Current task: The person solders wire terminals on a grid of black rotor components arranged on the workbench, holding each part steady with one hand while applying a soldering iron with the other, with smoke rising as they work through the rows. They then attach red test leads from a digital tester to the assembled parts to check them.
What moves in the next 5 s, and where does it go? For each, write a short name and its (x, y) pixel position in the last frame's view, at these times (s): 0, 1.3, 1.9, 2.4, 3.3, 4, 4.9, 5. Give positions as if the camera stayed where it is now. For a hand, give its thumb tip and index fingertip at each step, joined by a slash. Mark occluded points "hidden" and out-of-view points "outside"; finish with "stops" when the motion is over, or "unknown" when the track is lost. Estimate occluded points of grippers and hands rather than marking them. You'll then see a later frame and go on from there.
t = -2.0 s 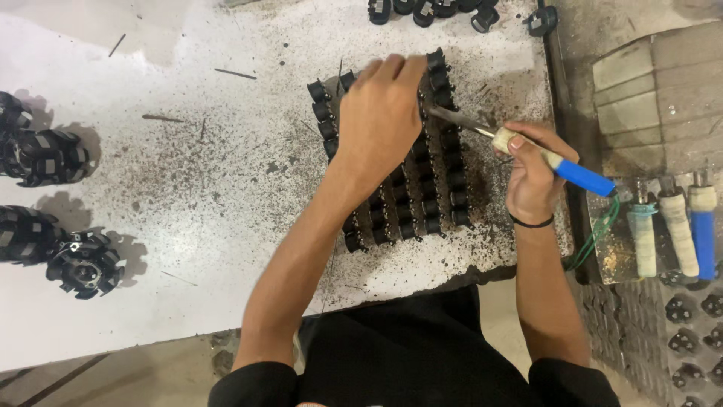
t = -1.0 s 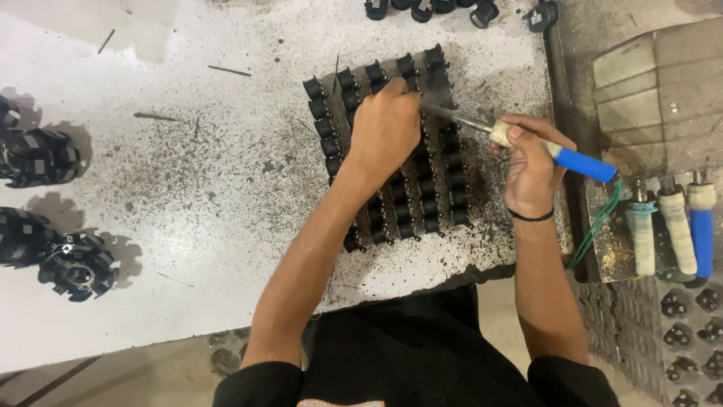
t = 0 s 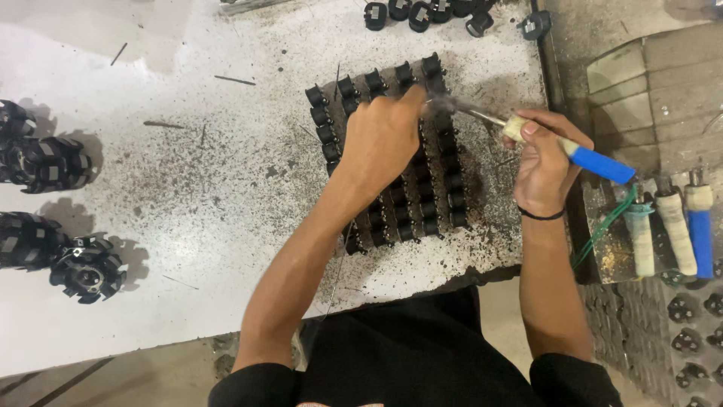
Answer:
soldering iron with blue and cream handle: (535, 136) (512, 120) (510, 121) (527, 104) (508, 99) (512, 100) (551, 92) (550, 92)
thin length of solder wire: (345, 242) (340, 237) (338, 240) (333, 235) (333, 233) (331, 234) (335, 218) (332, 218)
left hand: (420, 96)/(421, 87) (403, 94)/(407, 95) (404, 92)/(406, 92) (417, 43)/(421, 36) (402, 67)/(405, 68) (401, 75)/(402, 73) outside outside
right hand: (531, 127)/(522, 116) (508, 112)/(499, 102) (506, 113)/(498, 100) (521, 97)/(513, 83) (498, 90)/(490, 80) (503, 89)/(495, 80) (550, 78)/(548, 72) (548, 76)/(546, 71)

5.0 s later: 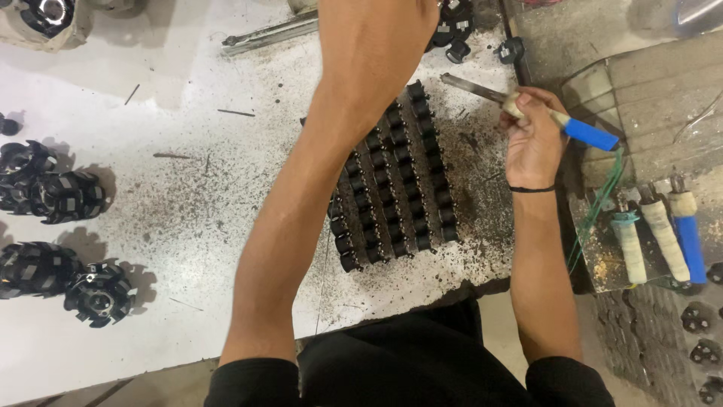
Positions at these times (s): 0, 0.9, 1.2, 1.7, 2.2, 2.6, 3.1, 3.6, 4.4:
soldering iron with blue and cream handle: (531, 111) (515, 110) (516, 110) (519, 110) (536, 114) (524, 118) (526, 119) (530, 118) (541, 143)
thin length of solder wire: (329, 237) (336, 253) (335, 252) (335, 252) (334, 253) (341, 257) stops
left hand: outside/(413, 4) (416, 86)/(417, 87) (416, 88)/(414, 90) (414, 88)/(415, 88) (411, 91)/(409, 87) (418, 106)/(419, 105) (418, 105)/(419, 107) (418, 107)/(421, 107) (416, 125)/(423, 117)
right hand: (528, 96)/(526, 92) (507, 101)/(502, 94) (508, 99)/(503, 95) (509, 99)/(504, 92) (530, 101)/(525, 98) (518, 109)/(512, 104) (517, 107)/(510, 106) (521, 107)/(515, 105) (535, 134)/(527, 127)

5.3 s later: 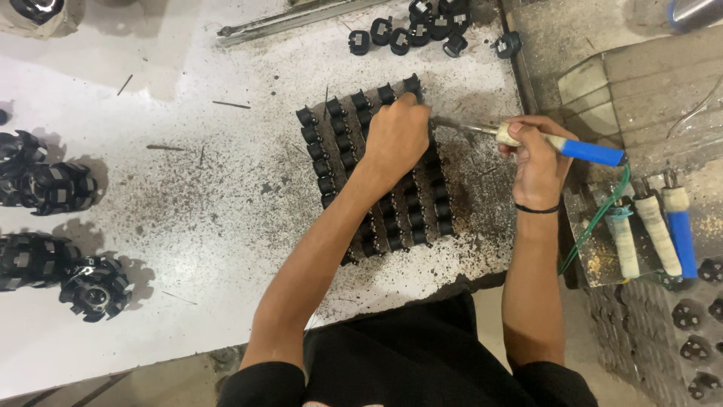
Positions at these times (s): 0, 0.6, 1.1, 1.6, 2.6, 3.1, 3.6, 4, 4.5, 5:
soldering iron with blue and cream handle: (526, 137) (530, 136) (544, 158) (532, 159) (535, 158) (547, 176) (535, 184) stops
thin length of solder wire: (342, 256) (341, 256) (420, 119) (434, 131) (432, 130) (432, 131) (438, 149) stops
left hand: (418, 122)/(422, 119) (419, 120)/(422, 119) (415, 126)/(415, 120) (422, 140)/(426, 137) (423, 139)/(427, 137) (425, 139)/(425, 131) (428, 160)/(433, 155) (426, 162)/(433, 155) (428, 159)/(433, 157) (433, 153)/(432, 148)
right hand: (520, 126)/(512, 122) (526, 126)/(517, 121) (539, 145)/(533, 138) (526, 150)/(518, 142) (530, 147)/(524, 140) (544, 163)/(539, 155) (531, 174)/(523, 165) (530, 175)/(522, 167) (536, 175)/(529, 166) (535, 173)/(528, 164)

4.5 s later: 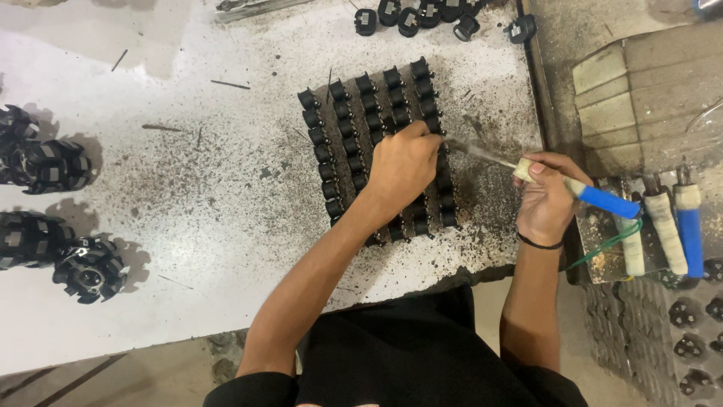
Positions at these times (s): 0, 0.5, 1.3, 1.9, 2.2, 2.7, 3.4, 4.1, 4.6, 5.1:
soldering iron with blue and cream handle: (543, 176) (545, 175) (550, 197) (557, 194) (554, 196) (572, 194) (560, 216) (565, 222) (564, 217) (565, 241)
thin length of solder wire: (444, 138) (446, 136) (449, 156) (444, 156) (448, 157) (451, 148) (457, 177) (454, 177) (457, 180) (456, 197)
left hand: (433, 147)/(438, 145) (438, 141)/(438, 136) (437, 167)/(442, 161) (437, 170)/(440, 163) (434, 167)/(441, 160) (441, 160)/(441, 155) (441, 191)/(447, 180) (437, 188)/(447, 180) (441, 184)/(445, 177) (438, 214)/(449, 201)
right hand: (544, 167)/(537, 158) (543, 165)/(536, 156) (545, 188)/(538, 178) (552, 185)/(544, 176) (553, 186)/(547, 175) (567, 183)/(559, 171) (555, 207)/(547, 195) (559, 213)/(554, 199) (560, 211)/(551, 200) (562, 234)/(552, 223)

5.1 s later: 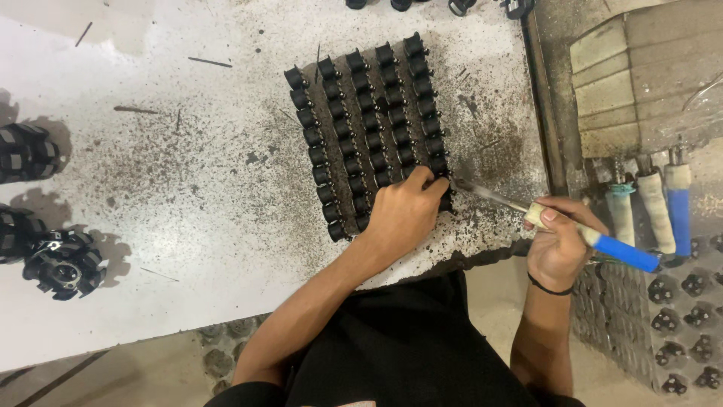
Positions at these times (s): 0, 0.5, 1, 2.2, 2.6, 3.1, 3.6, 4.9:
soldering iron with blue and cream handle: (557, 223) (553, 224) (558, 229) (555, 233) (549, 237) (559, 239) (555, 251) (560, 262)
thin length of solder wire: (450, 180) (446, 182) (450, 182) (442, 194) (448, 191) (446, 186) (451, 202) (453, 207)
left hand: (431, 198)/(443, 184) (437, 203)/(440, 190) (435, 194)/(441, 188) (433, 209)/(436, 195) (439, 210)/(442, 189) (433, 200)/(440, 183) (431, 222)/(444, 206) (443, 219)/(446, 209)
right hand: (554, 216)/(544, 205) (551, 218)/(543, 205) (556, 221)/(549, 210) (551, 226)/(546, 213) (542, 228)/(540, 219) (555, 231)/(548, 219) (554, 243)/(545, 232) (555, 254)/(553, 242)

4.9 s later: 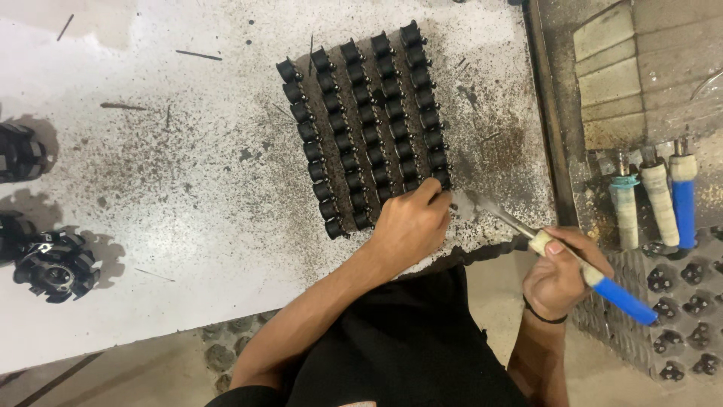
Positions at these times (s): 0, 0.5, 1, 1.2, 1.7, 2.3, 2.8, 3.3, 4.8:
soldering iron with blue and cream handle: (561, 256) (556, 252) (582, 250) (583, 253) (573, 261) outside outside hidden (714, 175)
thin length of solder wire: (453, 201) (453, 199) (454, 195) (433, 203) (417, 201) (287, 219) (285, 225) (262, 258) (191, 218)
left hand: (442, 213)/(446, 203) (432, 212)/(439, 205) (437, 210)/(441, 202) (426, 213)/(424, 205) (397, 220)/(406, 199) (273, 232)/(278, 222) (273, 240)/(279, 221) (258, 276)/(263, 258) (153, 271)/(137, 278)
right hand: (556, 247)/(554, 235) (550, 245)/(545, 233) (584, 245)/(576, 232) (587, 246)/(580, 236) (577, 253)/(571, 243) outside outside (273, 264)/(268, 251) outside

